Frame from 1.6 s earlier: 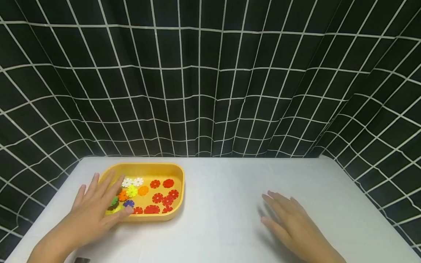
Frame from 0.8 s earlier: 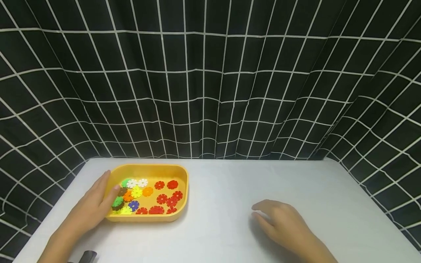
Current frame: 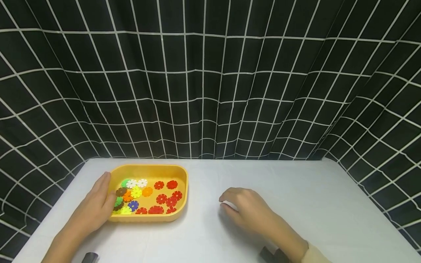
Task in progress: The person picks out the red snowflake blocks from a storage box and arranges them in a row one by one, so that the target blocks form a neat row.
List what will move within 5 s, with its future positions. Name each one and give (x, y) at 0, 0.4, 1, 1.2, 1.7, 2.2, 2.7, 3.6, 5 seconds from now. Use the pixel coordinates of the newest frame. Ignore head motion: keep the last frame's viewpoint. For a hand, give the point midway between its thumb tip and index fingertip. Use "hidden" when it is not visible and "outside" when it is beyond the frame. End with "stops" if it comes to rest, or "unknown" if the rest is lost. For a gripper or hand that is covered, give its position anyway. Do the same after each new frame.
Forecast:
red snowflake block: (141, 211) (141, 211) (141, 211) (141, 211) (140, 212) (147, 206) (153, 202) (150, 198) (179, 178)
right hand: (226, 204) (206, 195) (170, 204) (165, 208) (149, 217) (158, 211) (158, 203) (154, 195) (184, 174)

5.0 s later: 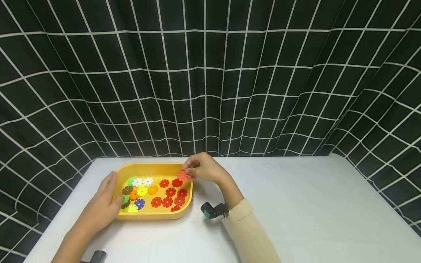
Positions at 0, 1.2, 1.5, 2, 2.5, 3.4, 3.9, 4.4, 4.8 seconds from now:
red snowflake block: (184, 176) (203, 181) stops
right hand: (189, 173) (210, 177) (210, 178) (202, 163) (175, 193) (175, 193) (175, 184) (176, 180) (182, 175)

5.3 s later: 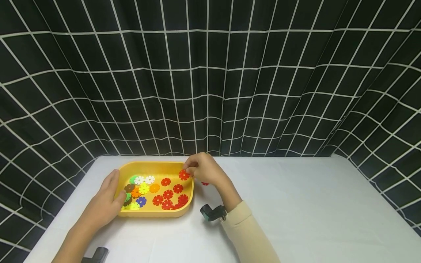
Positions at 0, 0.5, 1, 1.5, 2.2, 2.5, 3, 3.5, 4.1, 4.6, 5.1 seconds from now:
red snowflake block: (184, 175) (191, 174) (205, 177) (215, 178) stops
right hand: (189, 171) (197, 170) (210, 172) (221, 175) (222, 177) (221, 175) (173, 183) (169, 207) (178, 205) (176, 197) (180, 198)

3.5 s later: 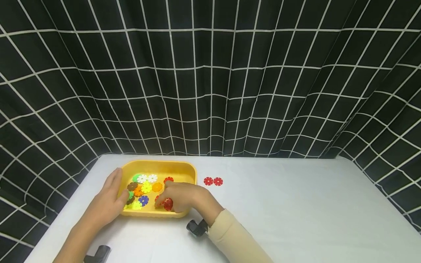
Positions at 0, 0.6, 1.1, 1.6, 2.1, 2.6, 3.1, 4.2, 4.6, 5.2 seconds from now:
right hand: (171, 206) (180, 205) (179, 196) (183, 198) (181, 191) (180, 188) (178, 182) (176, 186) (181, 179) (189, 173)

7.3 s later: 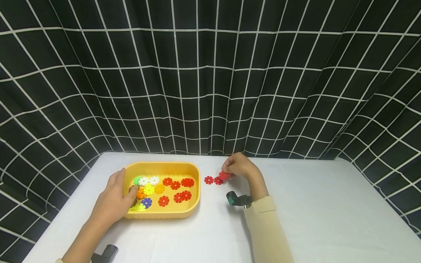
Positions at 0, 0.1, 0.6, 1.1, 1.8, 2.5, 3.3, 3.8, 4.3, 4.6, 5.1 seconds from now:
red snowflake block: (186, 195) (186, 195) (186, 195) (186, 195) hidden hidden (179, 201) (179, 198) (183, 188) (188, 183) (200, 177)
right hand: (228, 171) (231, 172) (234, 176) (233, 175) (184, 189) (185, 199) (185, 200) (187, 194) (188, 185) (193, 180) (206, 174)

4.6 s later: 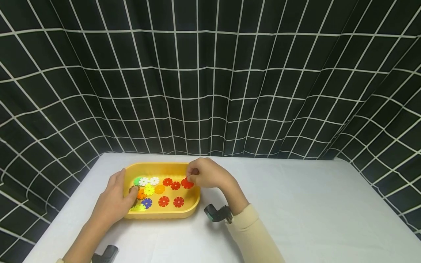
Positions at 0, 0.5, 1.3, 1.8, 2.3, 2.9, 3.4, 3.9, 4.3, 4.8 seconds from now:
red snowflake block: (188, 183) (200, 177) (226, 172) (237, 177) (237, 180) stops
right hand: (193, 180) (206, 174) (231, 168) (243, 174) (243, 178) (234, 164) (186, 182) (185, 193) stops

